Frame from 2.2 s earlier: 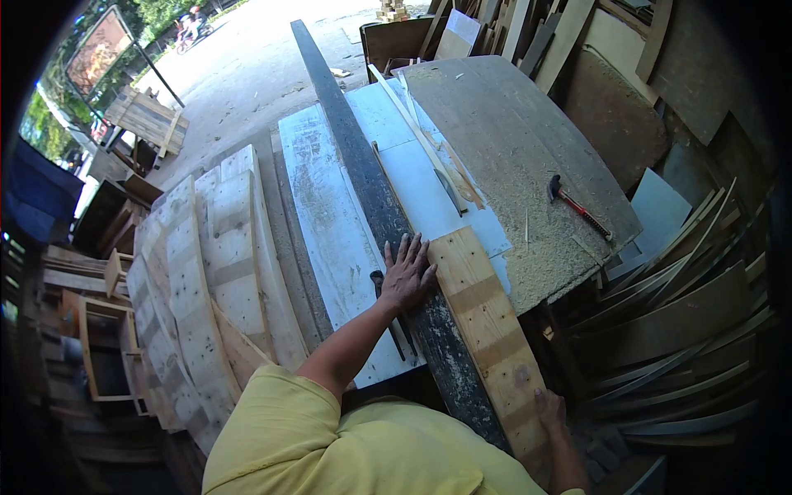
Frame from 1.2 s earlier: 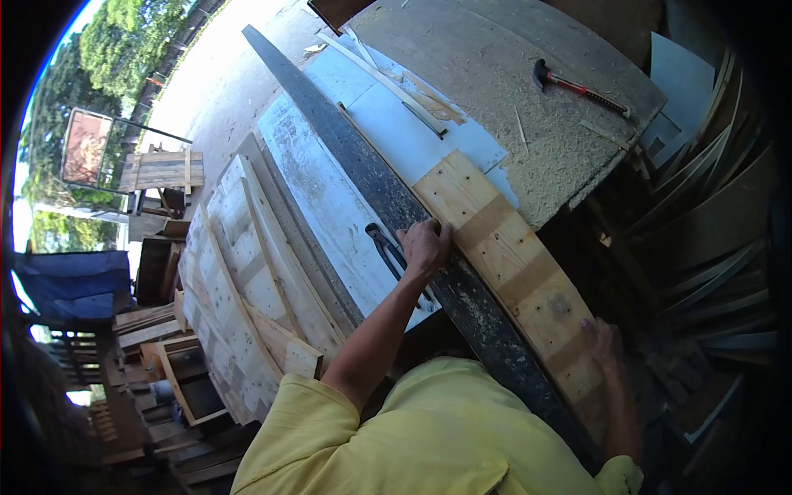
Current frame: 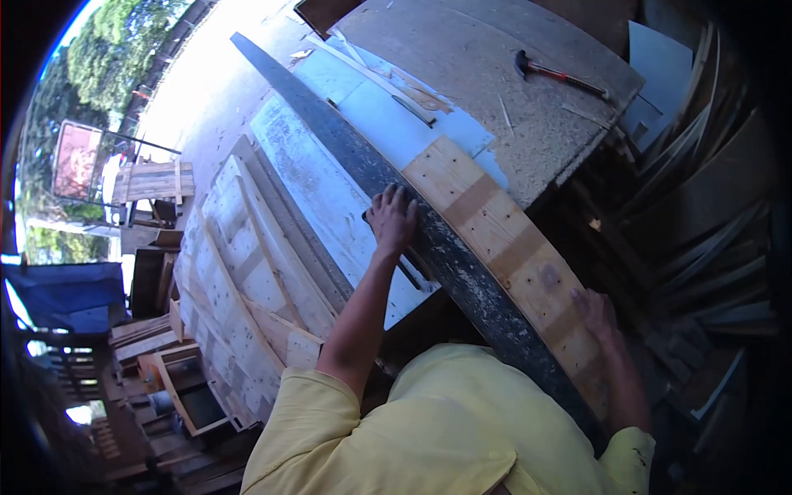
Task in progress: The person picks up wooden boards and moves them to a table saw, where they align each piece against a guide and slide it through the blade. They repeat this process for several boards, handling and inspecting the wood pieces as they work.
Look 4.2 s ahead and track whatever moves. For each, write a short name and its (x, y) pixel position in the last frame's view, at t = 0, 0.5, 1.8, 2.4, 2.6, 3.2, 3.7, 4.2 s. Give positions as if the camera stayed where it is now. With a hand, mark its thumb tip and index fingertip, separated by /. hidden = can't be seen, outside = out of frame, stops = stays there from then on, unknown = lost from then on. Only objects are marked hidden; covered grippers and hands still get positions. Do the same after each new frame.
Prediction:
yellowish pine board with brown bands: (514, 254) (497, 241) (468, 205) (447, 182) (464, 191) (466, 192) (455, 174) (415, 141)
left hand: (416, 203)/(402, 188) (393, 184)/(376, 168) (385, 166)/(349, 156) (439, 205)/(436, 179) unknown
right hand: (575, 294)/(585, 300) (562, 278)/(574, 283) (528, 232)/(544, 246) (510, 213)/(527, 225) (535, 234)/(553, 235) (595, 316)/(607, 311) (589, 310)/(595, 306) (557, 265)/(561, 261)

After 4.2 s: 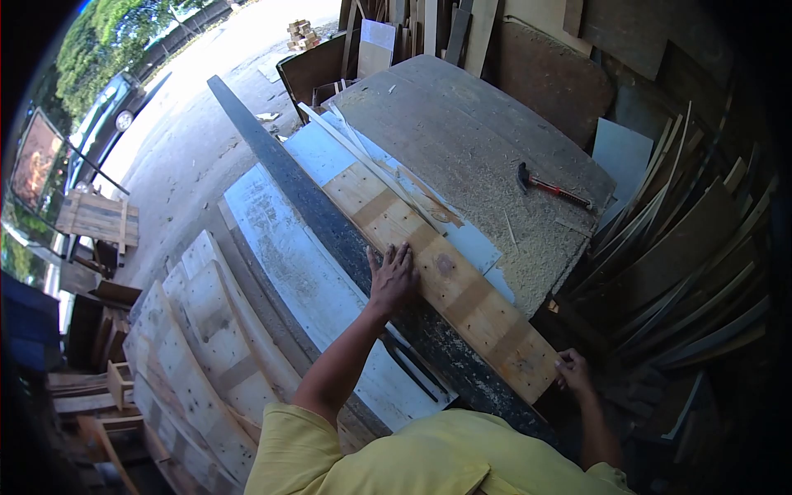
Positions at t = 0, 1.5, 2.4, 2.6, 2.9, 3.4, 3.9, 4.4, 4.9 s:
yellowish pine board with brown bands: (433, 257) (401, 229) (396, 223) (400, 232) (402, 234) (392, 226) (380, 213) (366, 200) (370, 199)
short flat wood offcut: hidden hidden (369, 77) (361, 109) stops
left hand: (416, 268)/(407, 249) (379, 222)/(363, 206) (378, 225)/(363, 206) (377, 227)/(364, 207) (378, 226)/(365, 208) (375, 219)/(361, 203) (359, 203)/(346, 189) (346, 187)/(334, 176) (362, 181)/(342, 176)
right hand: (557, 363)/(558, 358) (518, 322)/(521, 319) (420, 149)/(438, 138) (505, 282)/(517, 278) (521, 316)/(525, 313) (516, 318)/(517, 313) (498, 299)/(499, 293) (479, 280)/(480, 276) (469, 306)/(473, 293)

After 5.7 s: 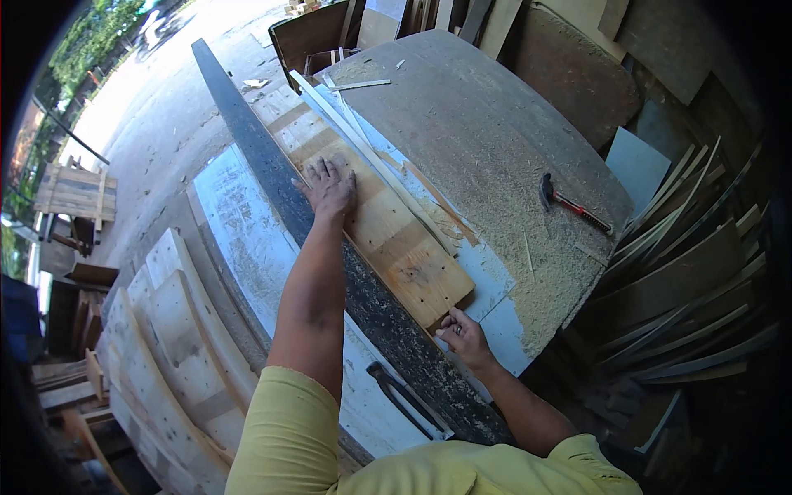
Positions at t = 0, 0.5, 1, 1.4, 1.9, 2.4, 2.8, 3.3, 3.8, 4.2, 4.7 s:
yellowish pine board with brown bands: (361, 200) (347, 184) (338, 168) (319, 169) (309, 155) (286, 154) (283, 155) (318, 188) (452, 334) (442, 383) outside
long thin wooden strip: hidden hidden hidden (309, 210) (300, 209) (256, 204) (253, 197) (299, 237) (308, 279) stops
thin wood sliver: hidden hidden hidden hidden hidden (387, 170) (383, 102) (329, 92) (329, 92) hidden hidden
right hand: (438, 331)/(444, 325) (419, 308)/(424, 303) (404, 289)/(405, 281) (402, 287)/(401, 276) (380, 274)/(379, 237) (396, 192)/(403, 176) (380, 109)/(397, 102) (368, 250)/(370, 235) (539, 459)/(549, 428) (561, 490)/(583, 464) outside

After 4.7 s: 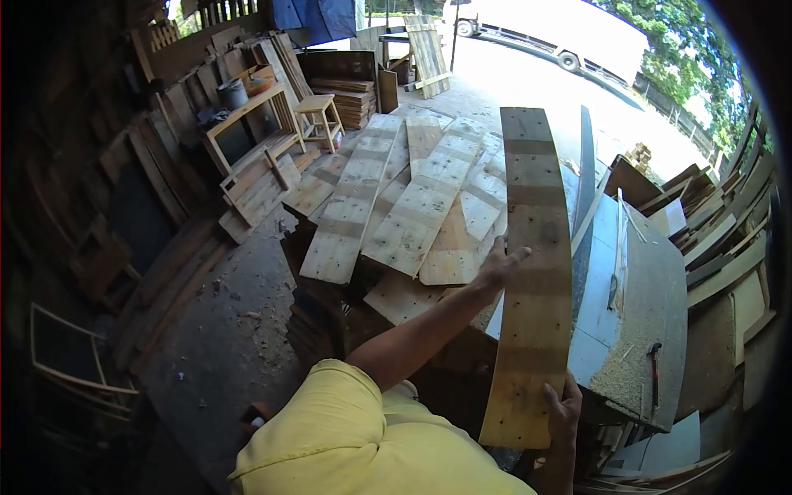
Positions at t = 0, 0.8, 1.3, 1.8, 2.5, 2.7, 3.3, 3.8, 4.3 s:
yellowish pine board with brown bands: (537, 266) (330, 176) (306, 175) (330, 170) (357, 158) (350, 151) (346, 157) stops
pale greyish banded board: (353, 198) (353, 198) (356, 191) (363, 173) (381, 170) (363, 163) (375, 169) (383, 165) (391, 165)
pale board with dark nail stains: (427, 198) (427, 198) (427, 198) (427, 198) (427, 198) (427, 198) (427, 198) (427, 198) (484, 221)
reddish-brown board: (450, 235) (450, 235) (450, 235) (450, 235) (450, 235) (450, 235) (466, 241) (472, 234) (456, 179)
left hand: (526, 242)/(515, 237) (301, 184)/(298, 205) (278, 180)/(281, 192) (304, 176)/(300, 188) (330, 157)/(319, 154) (326, 163)/(316, 153) (341, 233)/(329, 202) (361, 227)/(348, 198) (390, 206)/(371, 185)
right hand: (547, 385)/(557, 363) (332, 259)/(339, 261) (336, 269)/(353, 274) (351, 210)/(356, 217) (349, 219)/(356, 223) (329, 215)/(339, 224) (457, 241)/(477, 265) (467, 231)/(471, 255) (504, 275)/(507, 294)

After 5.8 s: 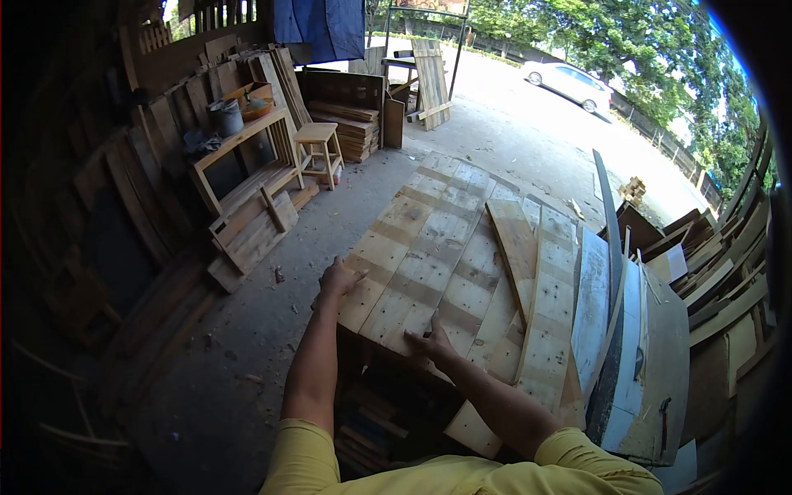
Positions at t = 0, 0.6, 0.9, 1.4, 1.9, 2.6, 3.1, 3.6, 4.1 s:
yellowish pine board with brown bands: (386, 235) (392, 229) (397, 222) (387, 224) stops
pale board with dark nail stains: (552, 303) (552, 303) (552, 303) (552, 328) (570, 343) (635, 381) (636, 379) (632, 382) (632, 384)
left hand: (366, 273)/(340, 261) (370, 267)/(345, 257) (369, 268)/(344, 258) (422, 293)/(415, 277) (540, 428)/(524, 418) (621, 416)/(632, 420) (614, 407)/(633, 411) (618, 411)/(626, 415) (626, 421)/(622, 416)
right hand: (406, 332)/(432, 313) (393, 345)/(422, 320) (443, 342)/(453, 326) (552, 421)/(550, 426) (560, 433)/(553, 437) (684, 424)/(653, 430) (693, 417)/(659, 427) (687, 417)/(652, 429) (681, 415)/(645, 427)

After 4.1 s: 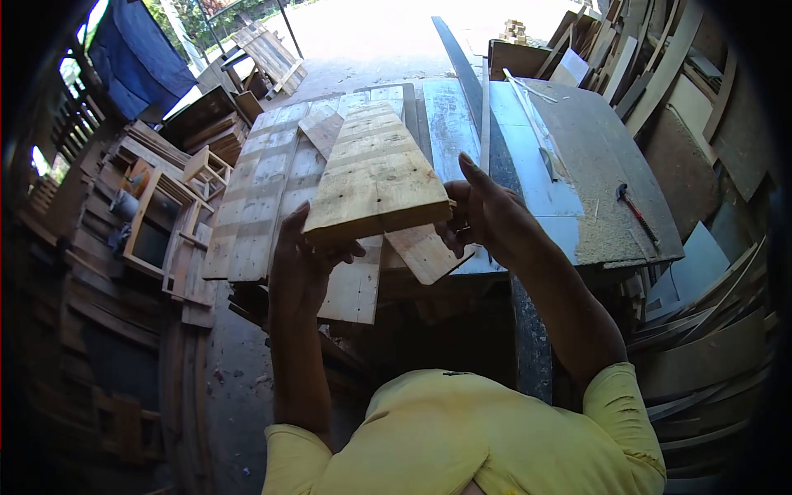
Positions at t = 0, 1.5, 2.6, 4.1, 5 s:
pale board with dark nail stains: (375, 171) (588, 332) (572, 303) (559, 251) (549, 201)
reddish-brown board: (328, 136) (328, 136) (346, 192) (343, 175) (343, 175)
left hand: (297, 208)/(335, 206) (575, 320)/(579, 292) (443, 293)/(440, 270) unknown
right hand: (467, 160)/(428, 204) (602, 411)/(599, 424) (589, 382)/(590, 394) (585, 333)/(588, 346) (576, 265)/(579, 284)

